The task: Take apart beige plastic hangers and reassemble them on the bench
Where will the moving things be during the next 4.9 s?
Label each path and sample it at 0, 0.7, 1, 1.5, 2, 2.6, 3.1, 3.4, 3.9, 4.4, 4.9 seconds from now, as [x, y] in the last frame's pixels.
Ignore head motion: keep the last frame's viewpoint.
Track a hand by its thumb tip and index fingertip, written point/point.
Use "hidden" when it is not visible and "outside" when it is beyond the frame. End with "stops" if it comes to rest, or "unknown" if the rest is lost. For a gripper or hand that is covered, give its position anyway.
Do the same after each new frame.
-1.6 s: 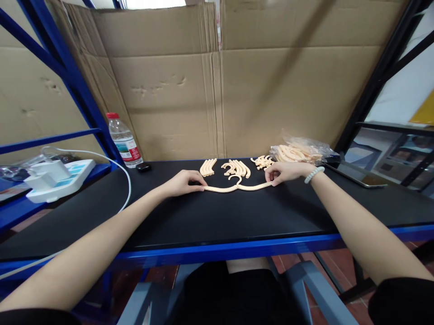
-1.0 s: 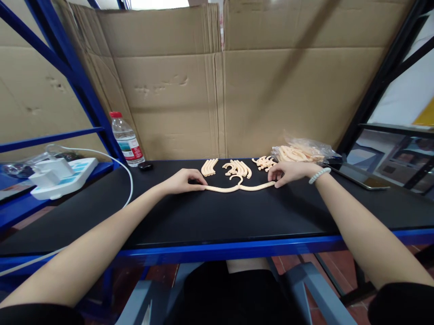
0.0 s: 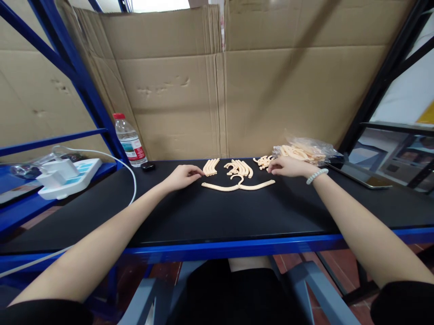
beige hanger hook: hidden hidden hidden hidden hidden [229, 165] [227, 164] [228, 164] [238, 157] [253, 148] [256, 148]
curved beige hanger arm: hidden hidden hidden hidden hidden hidden [213, 165] [213, 164] [218, 164] [221, 162] [225, 158]
left hand: [202, 176]/[205, 176] [205, 176]/[209, 173] [213, 188]/[214, 187] [211, 185]/[213, 185] [211, 184]/[213, 183] [205, 166]/[208, 165] [213, 165]/[216, 164] [213, 165]/[216, 167] [217, 166]/[219, 169] [225, 166]/[223, 162] [225, 162]/[223, 161]
right hand: [274, 174]/[270, 176] [268, 183]/[265, 178] [269, 186]/[269, 185] [268, 183]/[268, 183] [266, 185]/[266, 183] [242, 163]/[243, 166] [235, 169]/[236, 169] [235, 169]/[236, 169] [237, 159]/[242, 160] [251, 157]/[256, 158] [252, 160]/[257, 159]

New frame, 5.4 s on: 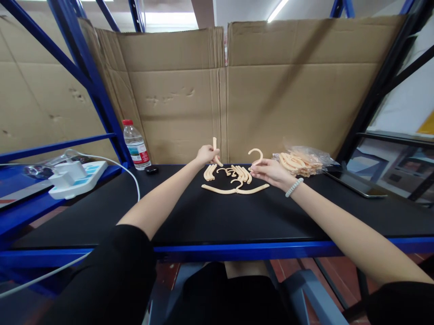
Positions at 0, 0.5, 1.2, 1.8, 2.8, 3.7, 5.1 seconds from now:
beige hanger hook: [258, 153] [250, 165] [245, 174] [243, 178] [244, 172] [230, 162] [218, 165]
curved beige hanger arm: [216, 153] [220, 175] [218, 184] [219, 187] [214, 180] [201, 181] [202, 182]
curved beige hanger arm: hidden hidden hidden hidden hidden [248, 175] [255, 167]
left hand: [220, 151]/[218, 153] [233, 184]/[229, 179] [232, 190]/[229, 188] [233, 192]/[231, 190] [233, 188]/[225, 184] [224, 179]/[213, 183] [227, 179]/[226, 177]
right hand: [250, 168]/[255, 166] [243, 182]/[244, 179] [240, 188]/[240, 188] [236, 189]/[241, 188] [235, 188]/[238, 184] [247, 180]/[253, 180] [259, 172]/[263, 175]

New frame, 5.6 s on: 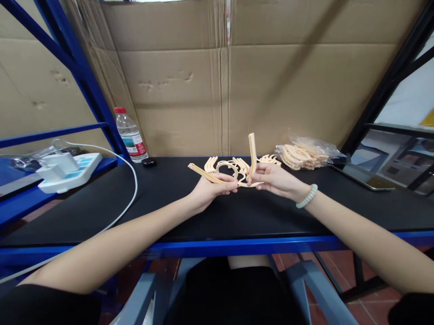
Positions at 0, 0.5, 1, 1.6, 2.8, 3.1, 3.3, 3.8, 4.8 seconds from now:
beige hanger hook: [230, 165] [230, 171] [231, 174] [233, 173] [231, 166] [231, 166] [231, 167] [231, 164] [243, 176]
curved beige hanger arm: [211, 178] [212, 179] [213, 180] [212, 181] [211, 179] [211, 179] [212, 180] [212, 178] [224, 191]
curved beige hanger arm: [254, 159] [256, 165] [256, 167] [258, 166] [255, 165] [254, 166] [254, 167] [253, 164] [260, 190]
left hand: [239, 186]/[236, 184] [238, 190]/[236, 187] [239, 192]/[237, 189] [241, 189]/[237, 185] [240, 184]/[235, 182] [239, 184]/[234, 183] [239, 186]/[235, 184] [239, 181]/[235, 181] [219, 190]/[216, 186]
right hand: [250, 177]/[249, 174] [244, 186]/[242, 179] [244, 187]/[242, 181] [243, 185]/[243, 179] [239, 182]/[243, 179] [239, 182]/[242, 179] [239, 184]/[242, 180] [238, 180]/[241, 179] [268, 188]/[266, 186]

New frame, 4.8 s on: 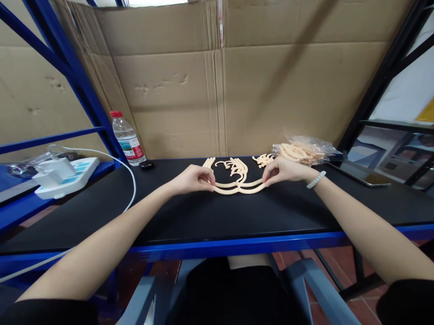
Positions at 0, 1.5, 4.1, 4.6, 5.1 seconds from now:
left hand: [216, 191]/[213, 187] [220, 193]/[222, 193] unknown

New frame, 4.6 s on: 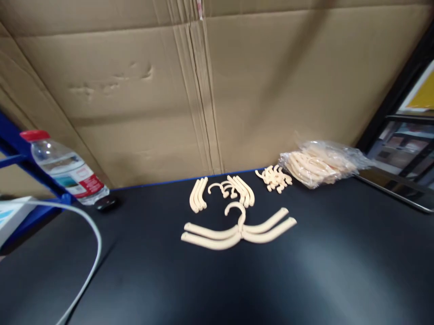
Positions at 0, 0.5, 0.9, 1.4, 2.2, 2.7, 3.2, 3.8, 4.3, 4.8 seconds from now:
beige hanger hook: [216, 187] [216, 187] [216, 187] [222, 183] [260, 178] [284, 221] [280, 250] [276, 249] [274, 251] [272, 250]
curved beige hanger arm: [201, 193] [201, 193] [201, 193] [205, 195] [209, 180] [203, 273] [206, 279] [211, 289] [217, 295] [217, 297]

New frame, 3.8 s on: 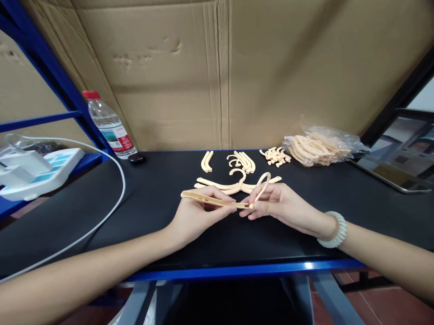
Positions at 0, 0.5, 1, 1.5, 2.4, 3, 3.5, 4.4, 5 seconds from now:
beige hanger hook: [262, 185] [260, 185] [260, 186] [262, 192] [249, 187] [239, 179] [237, 176] [239, 172] [224, 170]
curved beige hanger arm: [214, 200] [218, 205] [218, 205] [214, 201] [214, 202] [206, 196] [205, 194] [201, 192] [198, 189]
curved beige hanger arm: [251, 161] [251, 161] [251, 161] [251, 161] [251, 161] [251, 161] [251, 161] [253, 163] [262, 151]
left hand: [236, 206]/[232, 205] [236, 209]/[234, 207] [241, 211]/[235, 211] [242, 208]/[234, 208] [246, 214]/[240, 210] [240, 206]/[224, 209] [239, 202]/[225, 203] [235, 196]/[221, 198] [233, 192]/[232, 189]
right hand: [252, 206]/[248, 205] [254, 207]/[250, 207] [248, 208]/[248, 205] [250, 205]/[252, 203] [252, 192]/[251, 190] [239, 165]/[248, 166] [243, 155]/[253, 160] [256, 167]/[262, 170] [265, 158]/[269, 161]

